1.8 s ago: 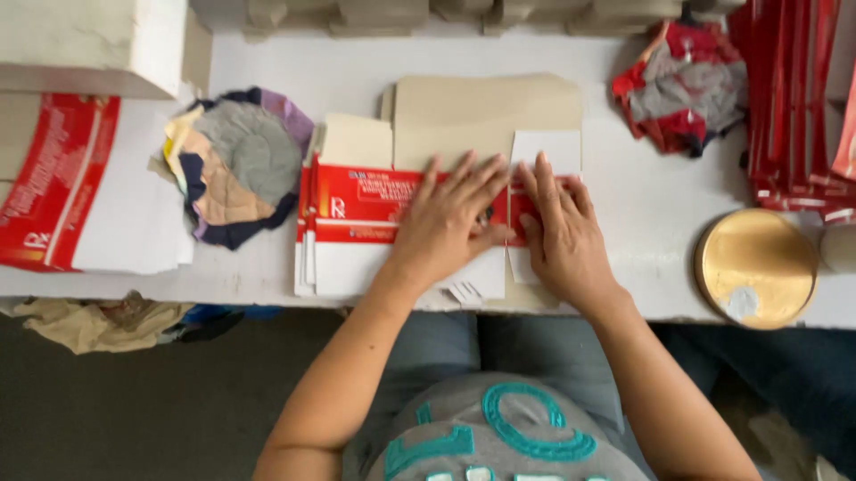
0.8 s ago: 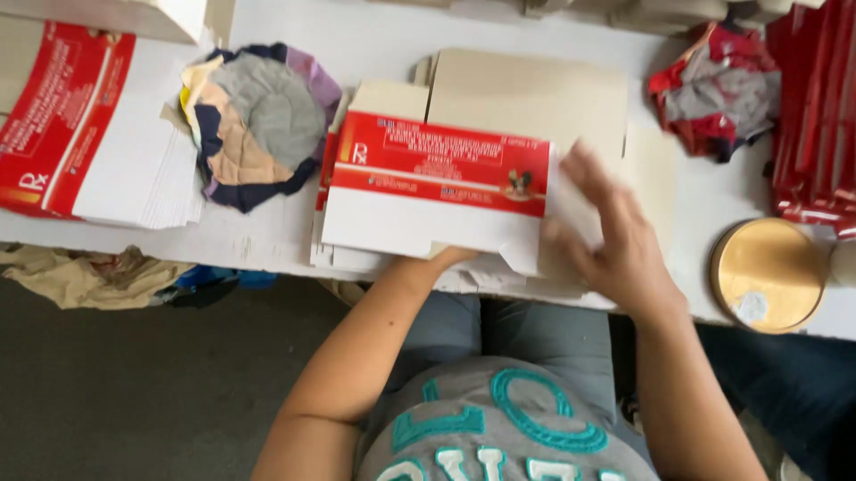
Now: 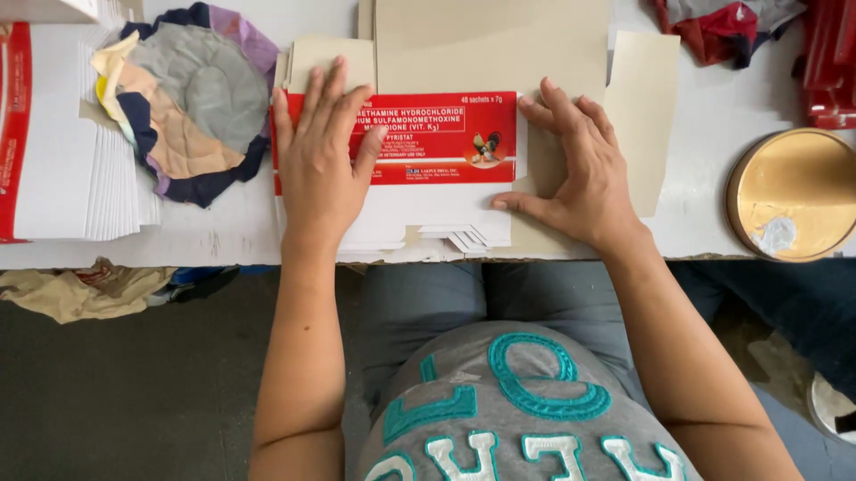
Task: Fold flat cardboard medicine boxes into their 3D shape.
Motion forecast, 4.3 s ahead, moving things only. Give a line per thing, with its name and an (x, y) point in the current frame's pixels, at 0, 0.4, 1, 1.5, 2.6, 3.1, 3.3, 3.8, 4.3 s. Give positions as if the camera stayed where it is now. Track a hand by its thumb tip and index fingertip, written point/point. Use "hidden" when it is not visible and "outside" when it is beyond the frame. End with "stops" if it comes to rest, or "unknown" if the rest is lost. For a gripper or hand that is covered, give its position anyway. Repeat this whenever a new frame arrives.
left hand: (384, 124)/(365, 90) (392, 127)/(380, 72) (492, 104)/(485, 78) (491, 99)/(479, 82) (500, 111)/(490, 87) stops
right hand: (492, 213)/(549, 84) (497, 214)/(560, 87) (709, 237)/(791, 202) (725, 232)/(783, 199) (545, 184)/(512, 145) (542, 218)/(511, 182) (543, 218)/(511, 182) (542, 151)/(510, 107) (539, 144)/(508, 102)

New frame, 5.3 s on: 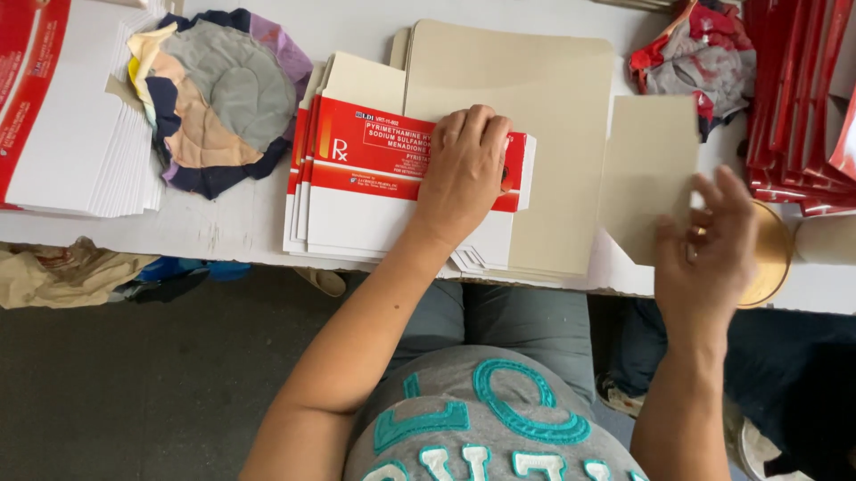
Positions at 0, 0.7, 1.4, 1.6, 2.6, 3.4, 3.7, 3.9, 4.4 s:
red and white medicine box: (481, 160) (465, 154) (465, 157) (464, 157) (475, 152) (463, 154) (463, 155) (461, 155) hidden
left hand: (505, 144)/(504, 128) (516, 146)/(509, 127) (521, 154)/(527, 114) (527, 179)/(529, 126) (432, 144)/(426, 141) (392, 137)/(363, 83) (480, 162)/(485, 135) (519, 213)/(519, 138) (517, 216)/(517, 139)
right hand: (662, 220)/(720, 177) (526, 188)/(561, 126) (524, 192)/(567, 122) (547, 180)/(562, 123) (508, 212)/(572, 125) (485, 236)/(555, 126) (486, 237)/(561, 124) (499, 230)/(567, 104) unknown

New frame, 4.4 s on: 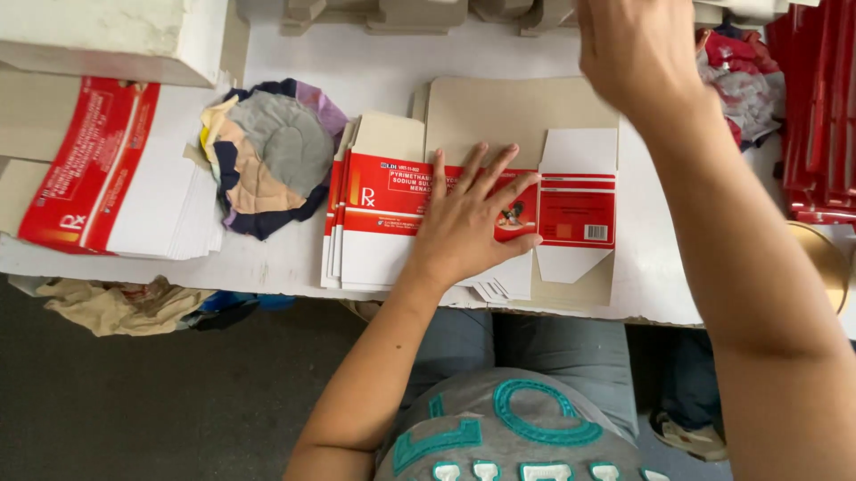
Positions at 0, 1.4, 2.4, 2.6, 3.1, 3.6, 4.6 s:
red and white medicine box: (481, 198) (495, 179) (503, 176) (506, 176) (500, 179) stops
left hand: (538, 243)/(534, 169) (421, 169)/(409, 134) (525, 158)/(520, 143) (529, 159)/(521, 144) (528, 163)/(522, 143) (527, 163)/(522, 143) (521, 163)/(517, 148)

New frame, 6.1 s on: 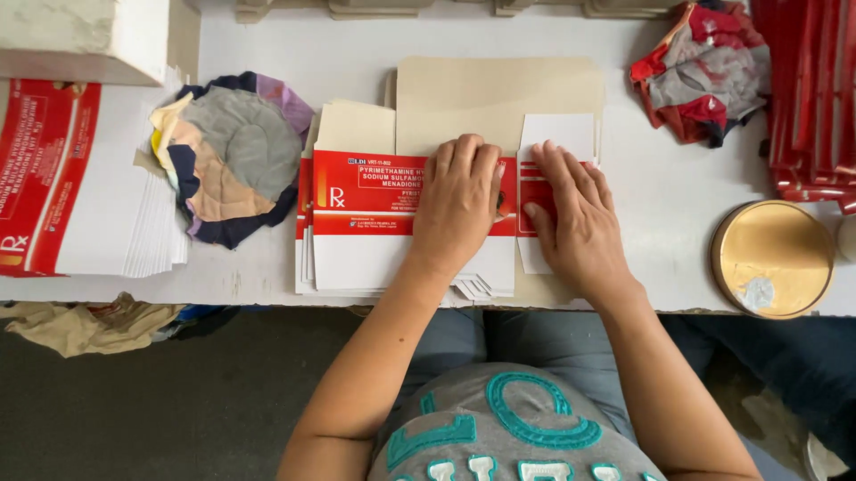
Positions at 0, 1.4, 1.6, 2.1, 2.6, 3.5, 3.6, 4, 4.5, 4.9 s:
red and white medicine box: hidden hidden hidden hidden hidden (459, 198) (456, 195) (478, 174) stops
grey, peach and navy patchwork rag: (230, 158) (294, 138) (463, 188) (466, 231) (253, 174) (240, 171) stops
left hand: (502, 166)/(496, 150) (309, 137)/(300, 102) (505, 177)/(501, 150) (515, 218)/(524, 175) (304, 190)/(315, 133) (523, 244)/(514, 168) (522, 245)/(512, 169) (498, 227)/(492, 190) (368, 150)/(363, 119) (406, 171)/(394, 137)
right hand: (532, 201)/(544, 144) (549, 201)/(569, 140) (552, 207)/(575, 141) (559, 205)/(571, 140) (497, 243)/(567, 136) unknown

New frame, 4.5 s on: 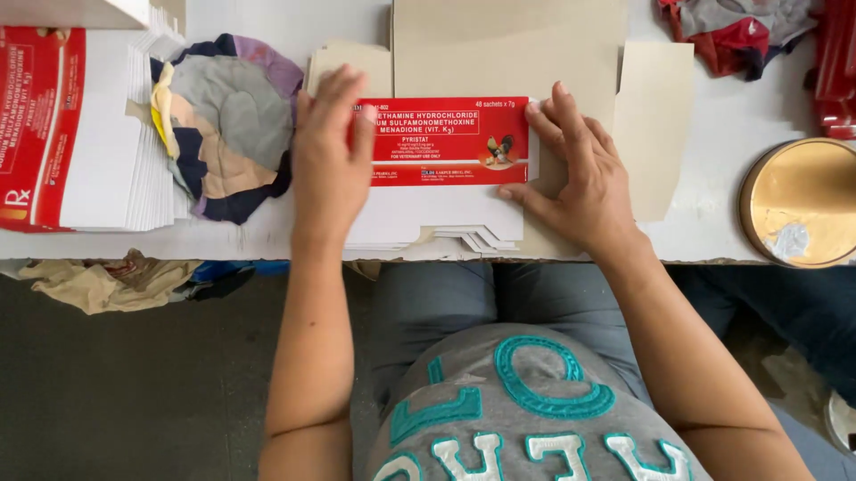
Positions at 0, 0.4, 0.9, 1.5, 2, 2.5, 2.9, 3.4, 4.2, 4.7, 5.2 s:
red and white medicine box: (468, 131) (474, 133) (465, 142) (482, 133) (487, 132) (475, 132) (479, 132) (477, 135) (451, 132) (455, 131) (461, 131)
left hand: (355, 107)/(350, 73) (397, 129)/(384, 93) (456, 118)/(469, 76) (513, 100)/(506, 92) (518, 103)/(506, 97) (512, 105)/(501, 95) (510, 110)/(501, 96) (509, 106)/(500, 97) (499, 108)/(496, 98) (508, 108)/(500, 100) (281, 108)/(257, 71)
right hand: (501, 194)/(552, 93) (503, 211)/(567, 96) (497, 213)/(569, 98) (757, 259)/(822, 228) (681, 210)/(728, 165) (533, 155)/(522, 102) (527, 204)/(525, 153) (536, 240)/(534, 196) (526, 161)/(547, 93) (486, 216)/(550, 94) (536, 163)/(560, 92)

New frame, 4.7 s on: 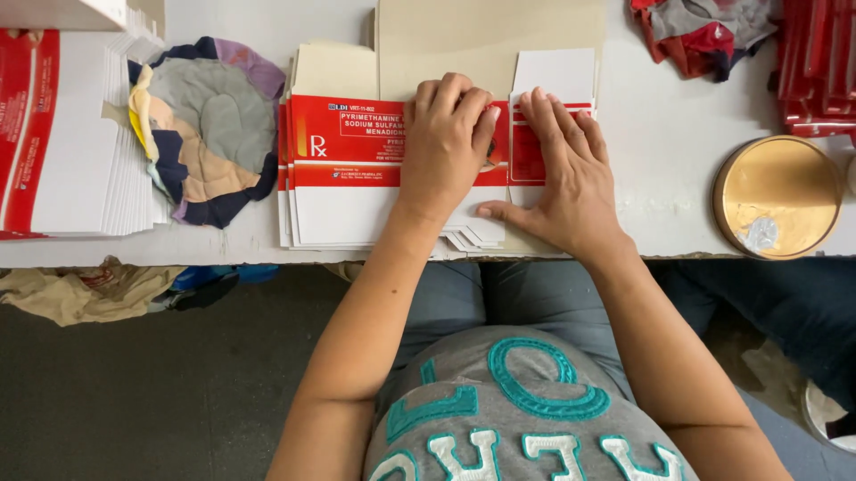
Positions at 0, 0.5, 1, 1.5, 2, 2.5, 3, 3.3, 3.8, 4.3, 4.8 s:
red and white medicine box: hidden hidden hidden hidden hidden hidden (453, 151) (455, 143) (464, 136) (472, 135) (478, 135)
grey, peach and navy patchwork rag: (207, 131) (216, 120) (443, 163) (440, 222) (216, 124) stops
left hand: (497, 111)/(489, 103) (267, 111)/(240, 73) (487, 156)/(508, 99) (499, 225)/(505, 177) (289, 137)/(305, 65) (522, 194)/(516, 115) (522, 196)/(515, 120) (501, 184)/(492, 117) (282, 85)/(272, 45) (382, 124)/(368, 97) (490, 119)/(490, 96)
right hand: (477, 219)/(538, 97) (526, 165)/(548, 95) (532, 169)/(554, 97) (538, 171)/(553, 100) (504, 189)/(550, 97) (501, 203)/(555, 63) unknown

